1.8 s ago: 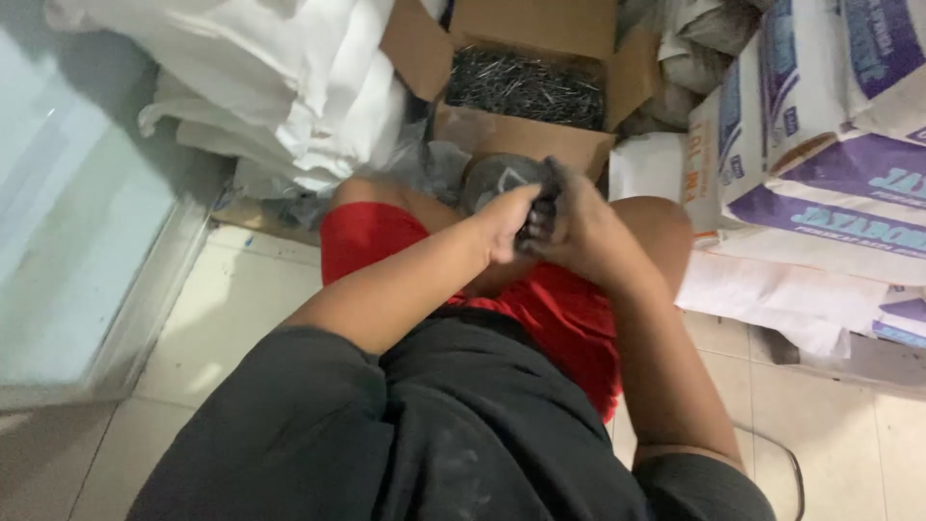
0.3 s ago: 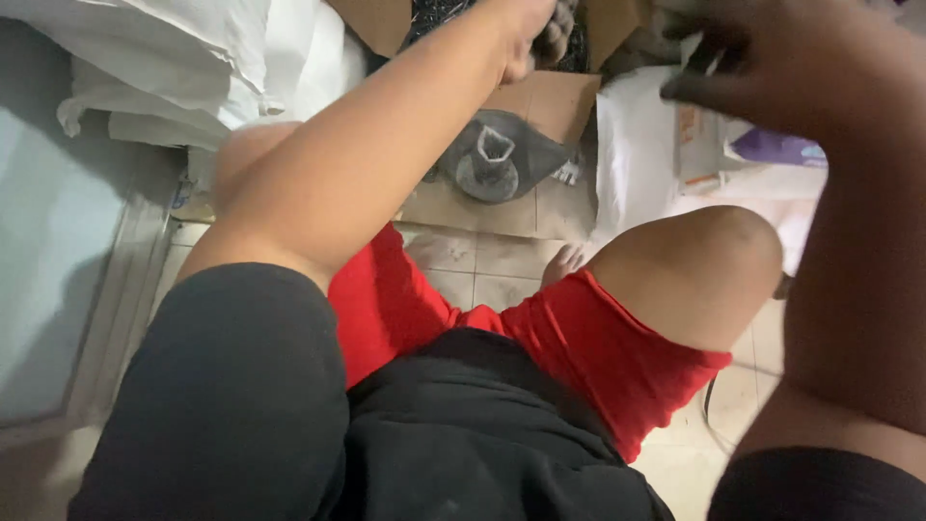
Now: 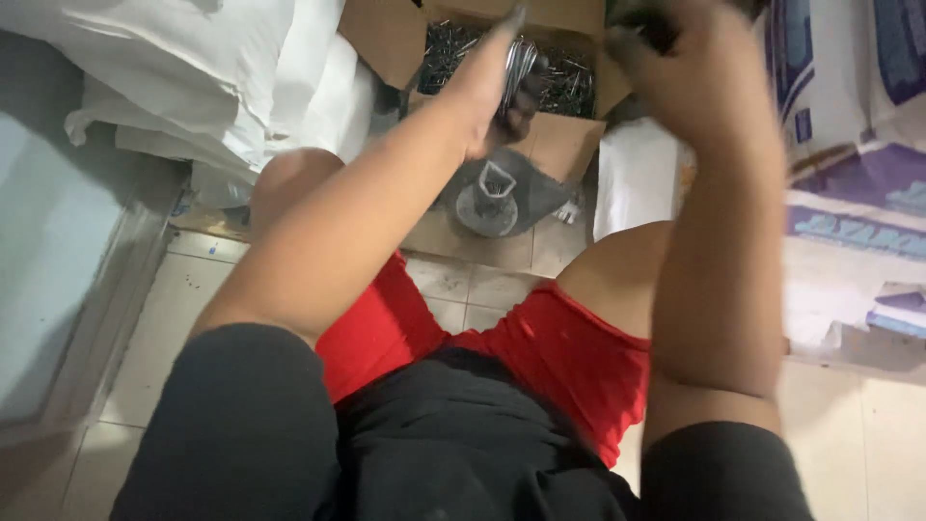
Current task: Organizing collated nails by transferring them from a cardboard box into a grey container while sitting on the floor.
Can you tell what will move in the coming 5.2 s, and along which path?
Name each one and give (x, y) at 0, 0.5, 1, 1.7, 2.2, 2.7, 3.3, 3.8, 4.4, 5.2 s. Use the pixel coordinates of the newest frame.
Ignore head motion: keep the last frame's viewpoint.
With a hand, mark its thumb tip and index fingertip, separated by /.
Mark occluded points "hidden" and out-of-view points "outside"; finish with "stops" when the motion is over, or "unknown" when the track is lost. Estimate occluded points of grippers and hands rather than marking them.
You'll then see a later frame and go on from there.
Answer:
bundle of steel nails: (517, 75) (485, 72) (488, 57) (471, 76) (465, 66) (466, 65) (481, 76) (489, 81) (473, 82) (473, 78)
left hand: (513, 6)/(537, 71) (483, 53)/(484, 57) (504, 55)/(496, 54) (485, 75)/(478, 77) (484, 55)/(468, 63) (484, 54)/(467, 69) (490, 79)/(479, 82) (495, 87)/(492, 87) (499, 70)/(484, 76) (490, 73)/(478, 77)
right hand: (619, 44)/(631, 15) (516, 42)/(521, 40) (529, 28)/(521, 41) (511, 51)/(504, 59) (539, 31)/(541, 22) (501, 50)/(505, 47) (512, 57)/(511, 63) (506, 55)/(504, 66) (545, 23)/(537, 37) (542, 38)/(535, 47)

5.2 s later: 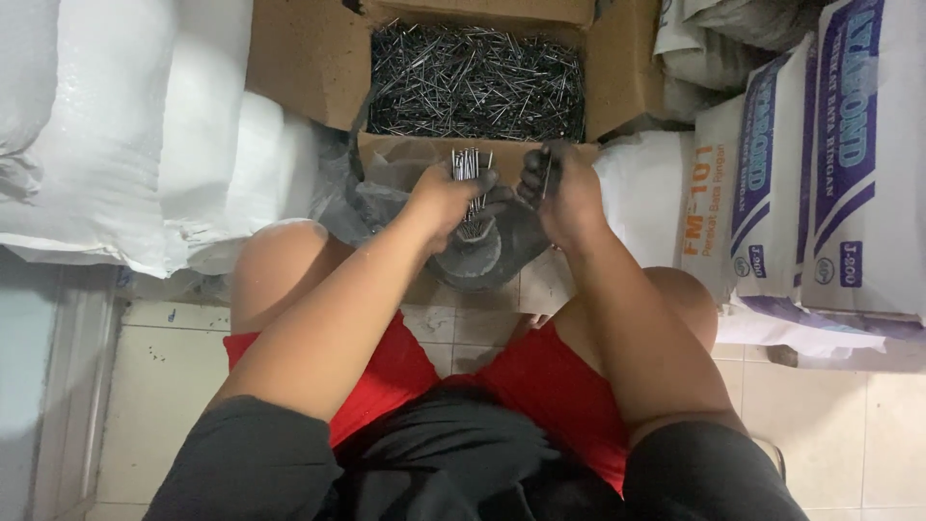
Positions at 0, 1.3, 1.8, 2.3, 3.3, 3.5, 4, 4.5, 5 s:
bundle of steel nails: (470, 187) (448, 153) (466, 167) (463, 174) (480, 187) (480, 184) (485, 184) (487, 183) (491, 197)
left hand: (490, 187)/(475, 178) (470, 138)/(458, 161) (480, 173)/(478, 176) (474, 145)/(475, 158) (497, 177)/(493, 177) (474, 145)/(502, 161) (480, 138)/(500, 158) (475, 134)/(505, 149) (451, 132)/(509, 152)
right hand: (551, 142)/(542, 150) (508, 171)/(502, 156) (499, 175)/(502, 163) (535, 141)/(523, 145) (507, 162)/(506, 153) (545, 149)/(533, 131) (523, 181)/(527, 134) (511, 184)/(518, 126) (479, 235)/(489, 159)

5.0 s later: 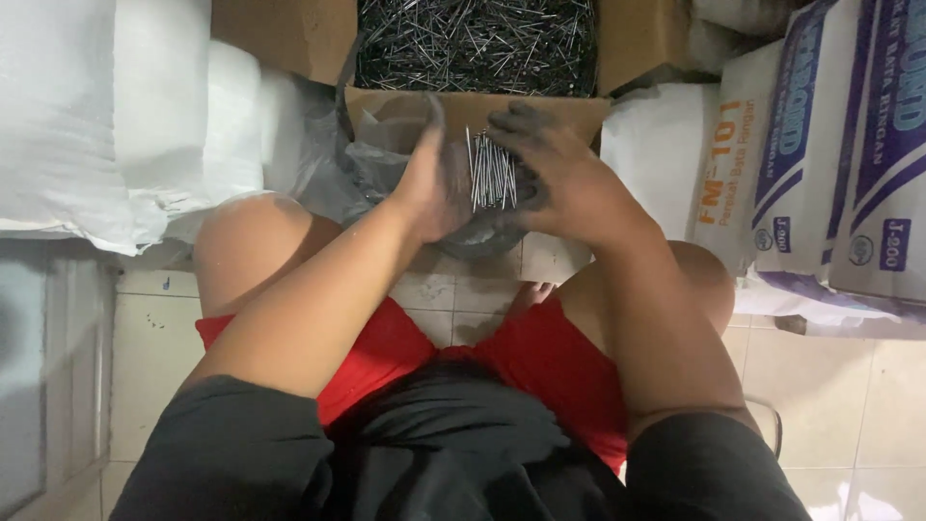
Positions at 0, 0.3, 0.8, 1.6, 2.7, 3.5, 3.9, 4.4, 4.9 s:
bundle of steel nails: (492, 171) (486, 171) (476, 173) (478, 179) (438, 163) (446, 183) (453, 185) (452, 181) (451, 176)
left hand: (446, 96)/(513, 119) (469, 113)/(508, 127) (497, 170)/(488, 167) (503, 179)/(490, 172) (443, 156)/(458, 164) (450, 178)/(443, 188) (454, 184)/(446, 193) (455, 187)/(449, 198) (454, 182)/(444, 188)
right hand: (478, 214)/(490, 128) (494, 200)/(491, 129) (503, 149)/(506, 142) (500, 146)/(506, 155) (540, 135)/(525, 140) (488, 181)/(492, 173) (475, 206)/(486, 179) (502, 197)/(506, 198) (510, 183)/(518, 182)

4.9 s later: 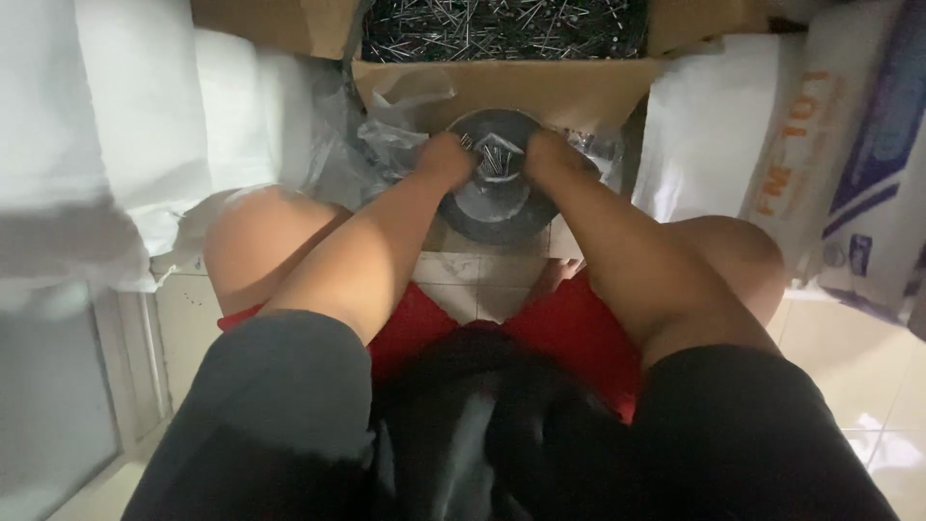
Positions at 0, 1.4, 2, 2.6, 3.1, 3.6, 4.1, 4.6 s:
bundle of steel nails: (466, 148) (481, 99) (501, 111) (498, 119) (506, 124) (513, 129) (469, 113) (463, 142)
left hand: (469, 155)/(459, 160) (522, 103)/(503, 76) (533, 118)/(520, 112) (526, 123)/(512, 112) (533, 129)/(516, 119) (537, 139)/(526, 140) (481, 99)/(488, 113) (463, 148)/(458, 154)
right hand: (531, 157)/(540, 154) (537, 96)/(552, 68) (534, 92)/(535, 80) (534, 94)/(534, 86) (569, 69)/(558, 72) (556, 92)/(548, 91) (604, 53)/(591, 58) (533, 156)/(530, 137)

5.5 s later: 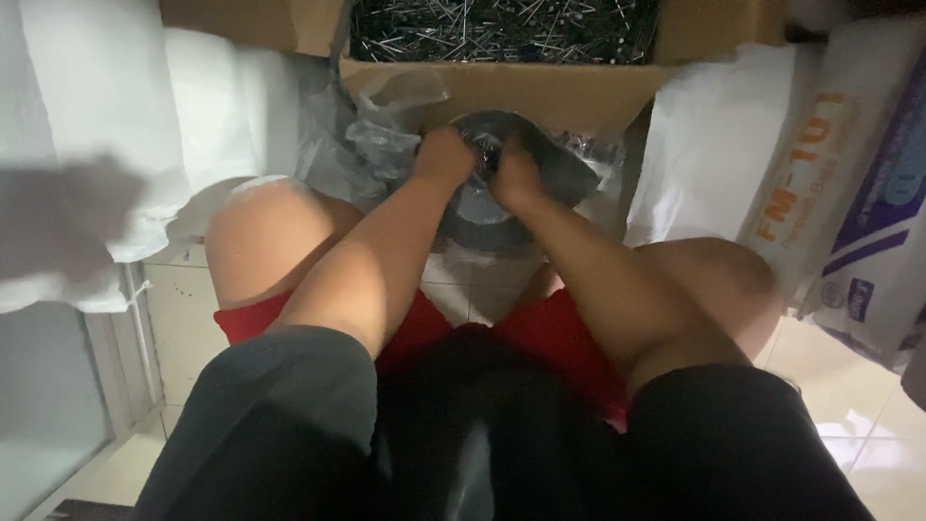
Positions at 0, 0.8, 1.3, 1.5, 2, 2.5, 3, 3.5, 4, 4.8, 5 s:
bundle of steel nails: (466, 146) (471, 152) (511, 151) (509, 143) (505, 127) (462, 95) (466, 99) (495, 115) (515, 145) (513, 139) (495, 110)
left hand: (460, 143)/(457, 150) (486, 122)/(484, 126) (514, 159)/(527, 155) (524, 157)/(533, 159) (544, 148)/(522, 133) (488, 81)/(472, 80) (496, 80)/(483, 87) (512, 119)/(511, 123) (532, 162)/(528, 155) (542, 151)/(529, 142) (526, 115)/(513, 116)
right hand: (493, 174)/(503, 158) (507, 207)/(525, 89) (493, 199)/(511, 86) (520, 120)/(553, 55) (533, 119)/(537, 100) (560, 102)/(563, 92) (567, 110)/(566, 97) (533, 117)/(544, 106) (541, 111)/(543, 96) (580, 99)/(592, 82) (541, 159)/(546, 140)

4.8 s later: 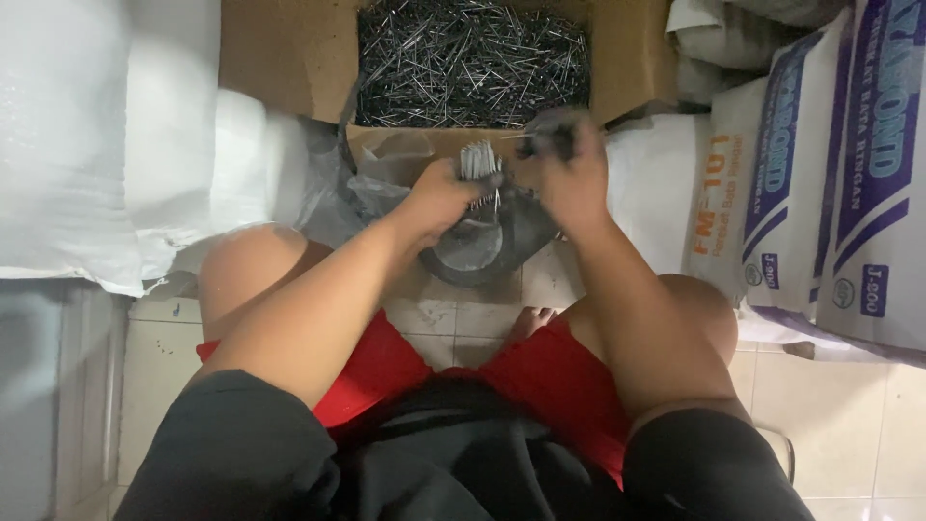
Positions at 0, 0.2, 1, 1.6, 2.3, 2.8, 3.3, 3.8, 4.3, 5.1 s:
bundle of steel nails: (480, 175) (465, 152) (474, 172) (477, 176) (472, 167) (483, 184) (466, 180) (446, 177) (443, 186) (451, 193)
left hand: (503, 181)/(495, 180) (488, 153)/(480, 159) (488, 183)/(485, 174) (494, 181)/(492, 180) (498, 176)/(486, 167) (509, 200)/(506, 194) (477, 172)/(480, 189) (450, 175)/(446, 186) (439, 193)/(436, 197) (450, 193)/(444, 198)
right hand: (528, 139)/(535, 126) (501, 182)/(504, 167) (522, 131)/(519, 124) (492, 166)/(493, 159) (551, 123)/(535, 132) (497, 155)/(495, 153) (546, 116)/(548, 134) (510, 170)/(523, 168) (492, 190)/(495, 160) (469, 228)/(481, 207)

